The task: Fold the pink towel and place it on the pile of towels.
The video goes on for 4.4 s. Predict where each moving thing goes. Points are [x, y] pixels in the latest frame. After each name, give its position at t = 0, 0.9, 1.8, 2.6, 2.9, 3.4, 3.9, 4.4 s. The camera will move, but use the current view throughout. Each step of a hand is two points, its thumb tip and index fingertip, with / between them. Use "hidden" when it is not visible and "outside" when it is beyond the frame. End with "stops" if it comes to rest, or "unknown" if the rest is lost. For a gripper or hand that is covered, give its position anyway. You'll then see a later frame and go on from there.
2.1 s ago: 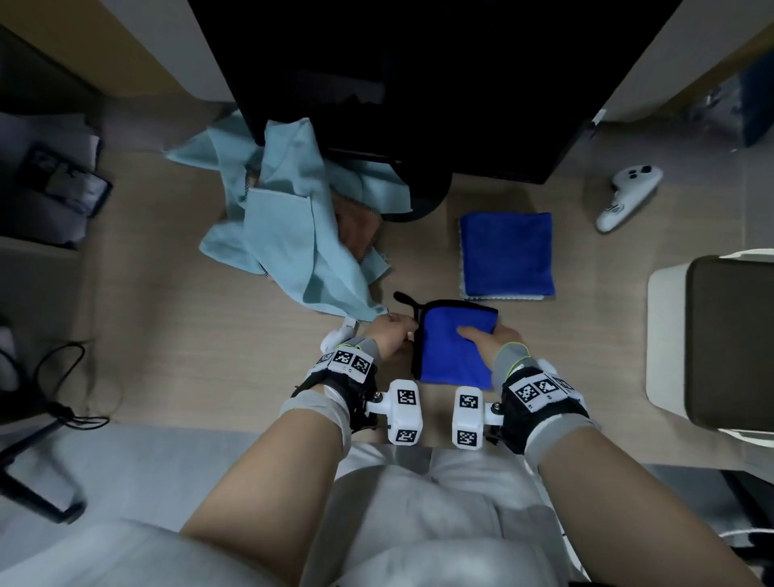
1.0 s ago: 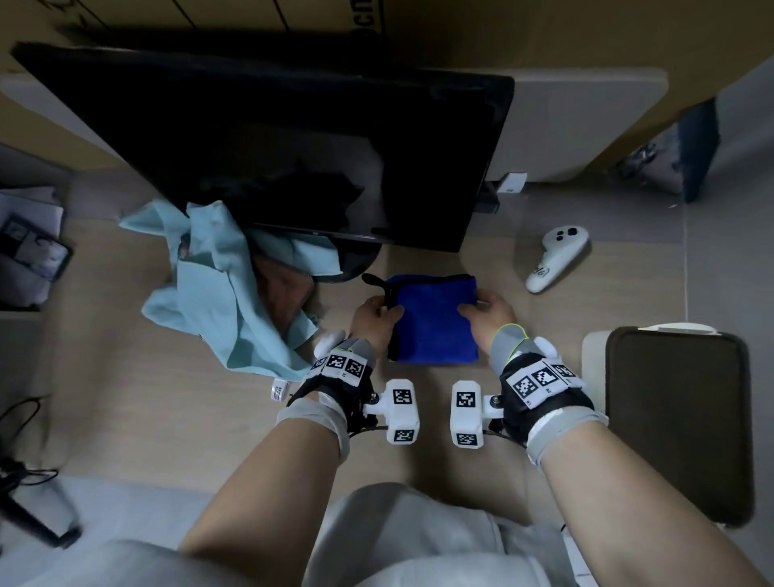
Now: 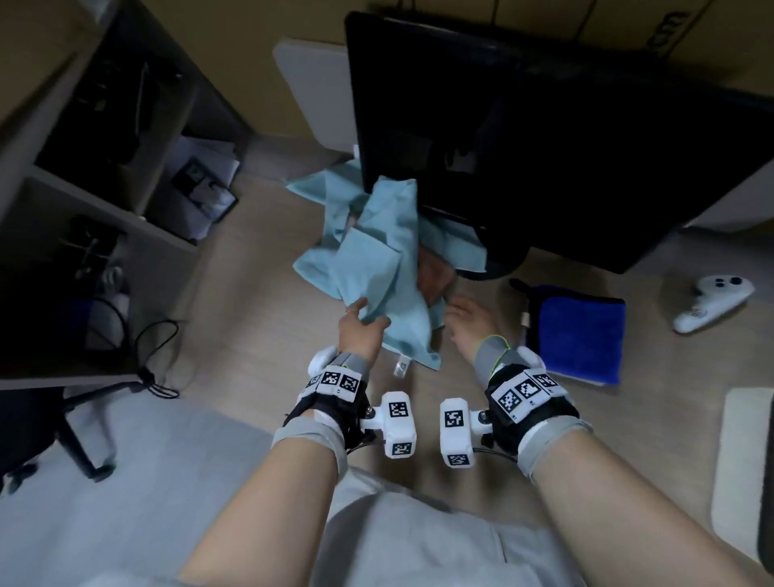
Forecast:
salmon-pink towel: [434, 276] [386, 294] [516, 397] [526, 446] [533, 364] [482, 426] [477, 422] [477, 418]
light blue towel: [385, 266] [322, 269] [313, 271] stops
left hand: [384, 319]/[366, 300] [263, 275]/[257, 272] [478, 393]/[477, 378] [481, 426]/[497, 418] [469, 354]/[475, 361] [434, 427]/[432, 424] [427, 386]/[424, 382] [420, 370]/[415, 365]
right hand: [444, 320]/[443, 299] [372, 272]/[380, 279] [556, 384]/[542, 377] [634, 453]/[632, 447] [643, 387]/[642, 377] [548, 467]/[543, 464] [543, 420]/[539, 423] [515, 420]/[532, 431]

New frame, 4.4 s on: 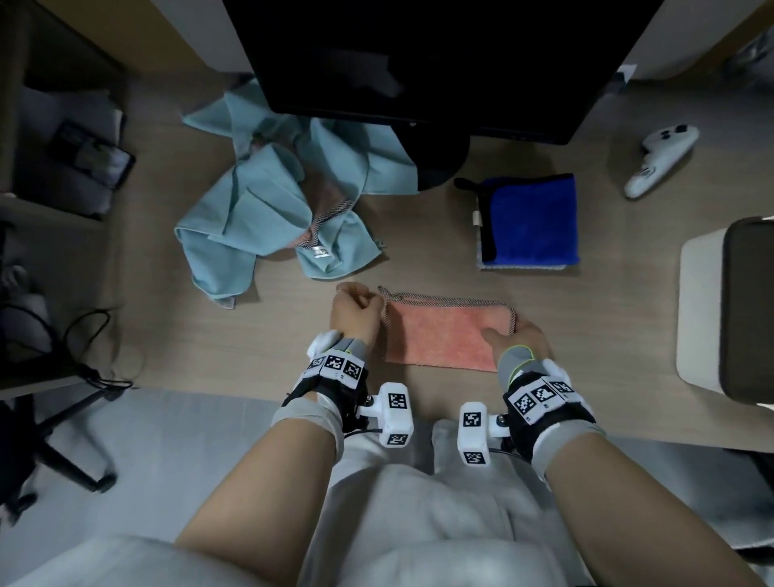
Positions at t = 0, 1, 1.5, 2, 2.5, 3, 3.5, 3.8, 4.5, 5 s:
salmon-pink towel: [446, 333] [433, 337] [441, 324] [497, 242] [538, 215] [539, 208] stops
pink towel with checkered trim: [322, 200] [322, 200] [322, 200] [322, 200] [322, 200] [322, 200] [311, 202] [302, 199] [406, 237] [483, 308]
left hand: [377, 298]/[371, 294] [401, 326]/[405, 324] [407, 316]/[406, 312] [479, 230]/[465, 231] [497, 221]/[486, 204] [356, 216]/[350, 202] [269, 237]/[233, 217] [274, 230]/[202, 218] [387, 216]/[384, 182] [502, 239]/[494, 220]
right hand: [482, 324]/[501, 331] [430, 331]/[429, 324] [436, 314]/[440, 315] [524, 225]/[521, 222] [556, 208]/[565, 199] [419, 202]/[416, 207] [308, 215]/[320, 211] [307, 186]/[316, 196] [389, 158]/[387, 149] [509, 297]/[520, 232]

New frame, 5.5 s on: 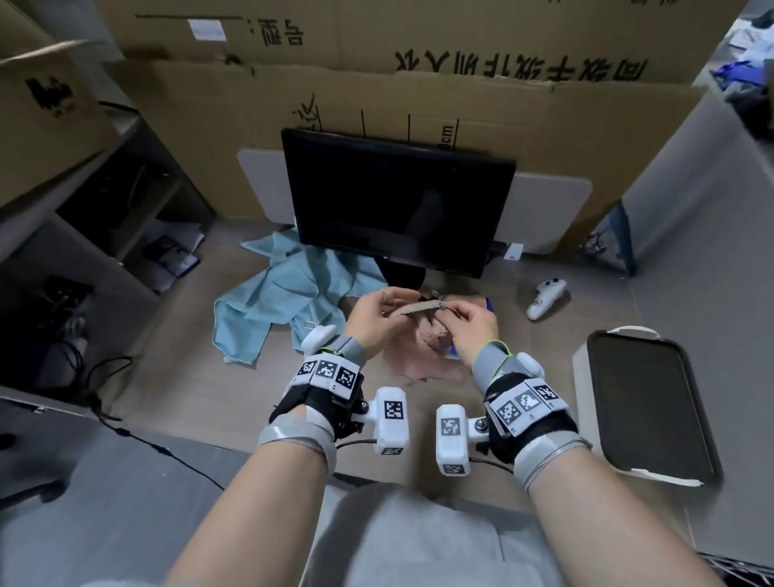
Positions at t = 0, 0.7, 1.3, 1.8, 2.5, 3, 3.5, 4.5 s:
pink towel with checkered trim: [421, 340] [384, 332] [433, 328] [431, 387] [418, 416] [420, 414] [420, 417] [396, 404]
left hand: [408, 321]/[420, 298] [337, 293]/[335, 297] [366, 287]/[373, 295] [364, 385]/[367, 390] [363, 382]/[363, 386] [365, 380]/[367, 383] [391, 413]/[390, 404] [391, 421]/[404, 415]
right hand: [438, 311]/[436, 309] [437, 320]/[436, 331] [509, 313]/[502, 333] [492, 415]/[486, 427] [474, 403]/[472, 408] [465, 409]/[478, 416] [456, 418]/[472, 424] [397, 408]/[411, 399]

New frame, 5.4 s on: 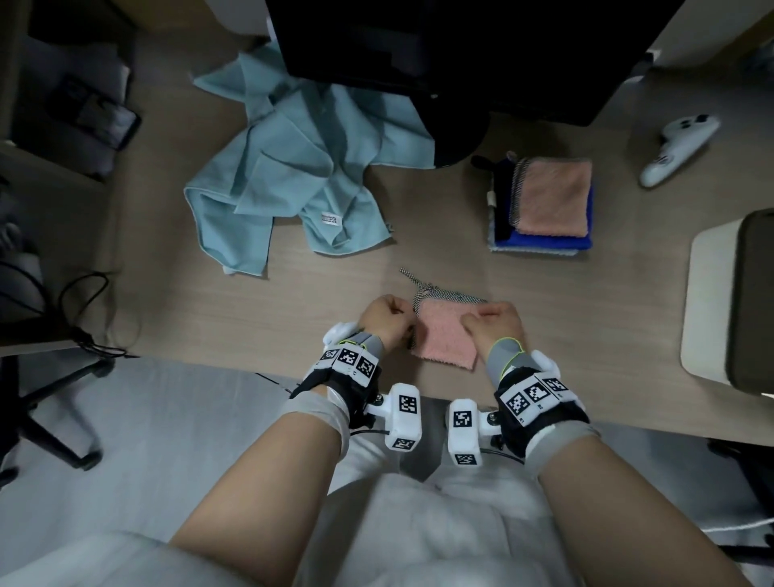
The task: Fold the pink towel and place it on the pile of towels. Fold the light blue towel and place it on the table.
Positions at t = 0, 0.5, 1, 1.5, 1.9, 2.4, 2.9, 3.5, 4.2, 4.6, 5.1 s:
pink towel with checkered trim: [445, 328] [470, 325] [591, 265] [562, 209] [548, 216] [556, 198] stops
left hand: [415, 320]/[414, 315] [458, 320]/[452, 319] [567, 260]/[565, 260] [537, 218]/[523, 192] [521, 199]/[515, 200] [529, 176]/[526, 178] [544, 194]/[540, 179] [547, 189]/[550, 172] [488, 226]/[492, 217] [340, 215]/[344, 215] [250, 189]/[243, 177]
right hand: [461, 317]/[474, 316] [486, 314]/[488, 313] [619, 246]/[614, 258] [611, 181]/[605, 175] [584, 186]/[579, 181] [599, 169]/[600, 165] [584, 157]/[569, 171] [586, 159]/[562, 178] [583, 224]/[567, 214] [426, 206]/[418, 201] [296, 170]/[290, 169]

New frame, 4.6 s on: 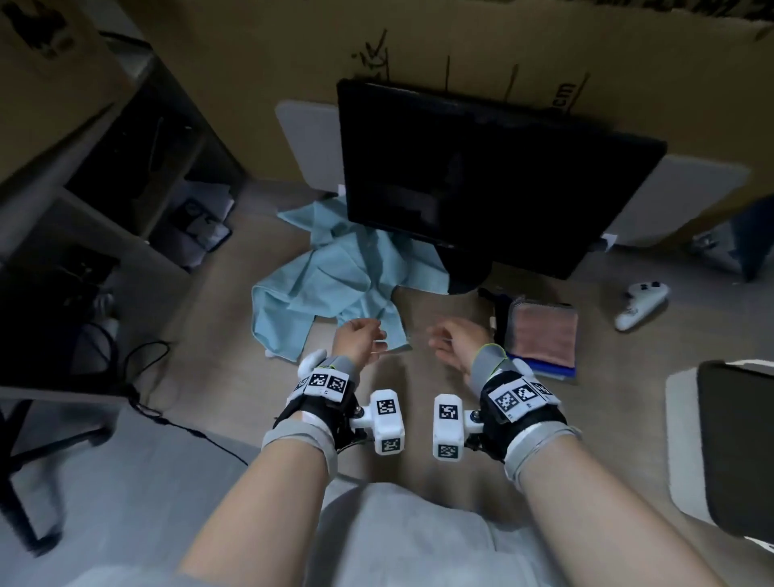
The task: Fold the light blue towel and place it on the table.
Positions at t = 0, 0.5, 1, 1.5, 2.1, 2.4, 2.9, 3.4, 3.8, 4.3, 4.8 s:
light blue towel: [305, 293] [309, 288] [342, 272] [383, 302] [447, 391] [460, 384] [488, 390] [494, 426] [486, 411] [504, 344] [456, 428]
left hand: [374, 323]/[377, 323] [308, 294]/[301, 283] [329, 258]/[332, 263] [347, 271]/[351, 272] [354, 320]/[364, 322] [372, 303]/[383, 306] [399, 314]/[401, 318] [389, 385]/[389, 400] [372, 337]/[375, 345] [369, 283]/[373, 323] [365, 431]/[367, 452]
right hand: [441, 325]/[435, 320] [345, 285]/[340, 283] [370, 277]/[359, 260] [422, 317]/[437, 331] [509, 384]/[545, 415] [550, 387]/[568, 392] [632, 412]/[626, 425] [638, 438]/[622, 439] [651, 419]/[632, 412] [704, 380]/[683, 363] [579, 502]/[567, 503]

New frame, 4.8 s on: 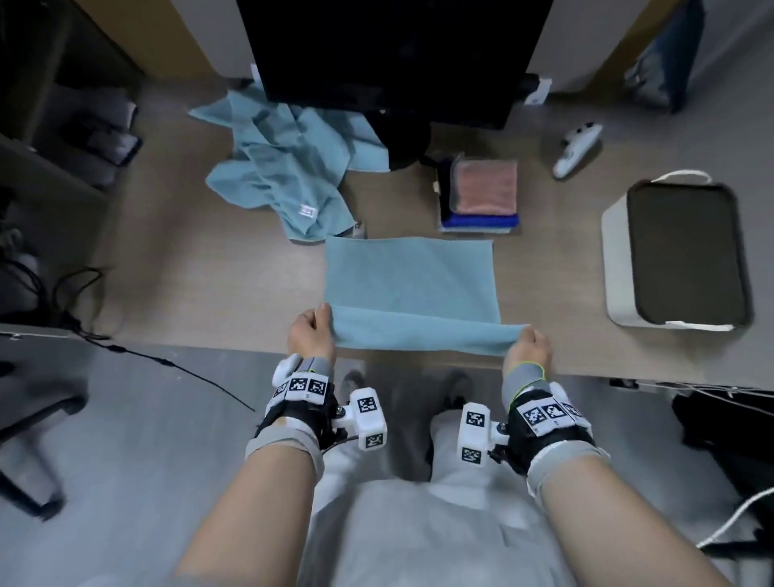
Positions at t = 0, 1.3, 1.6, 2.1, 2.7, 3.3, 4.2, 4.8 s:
light blue towel: [414, 295] [418, 287] [418, 289] [416, 289] [413, 281] [413, 281] [413, 290] [454, 315]
left hand: [321, 303]/[328, 324] [326, 236]/[334, 252] [328, 231]/[332, 239] [331, 231]/[329, 237] [372, 273]/[373, 275] [370, 298]/[378, 299] [367, 290]/[370, 289] [425, 317]/[430, 318]
right hand: [527, 327]/[518, 334] [505, 249]/[502, 256] [504, 244]/[501, 250] [492, 243]/[495, 243] [463, 272]/[460, 272] [441, 299]/[433, 302] [469, 296]/[490, 306] [527, 318]/[530, 335]

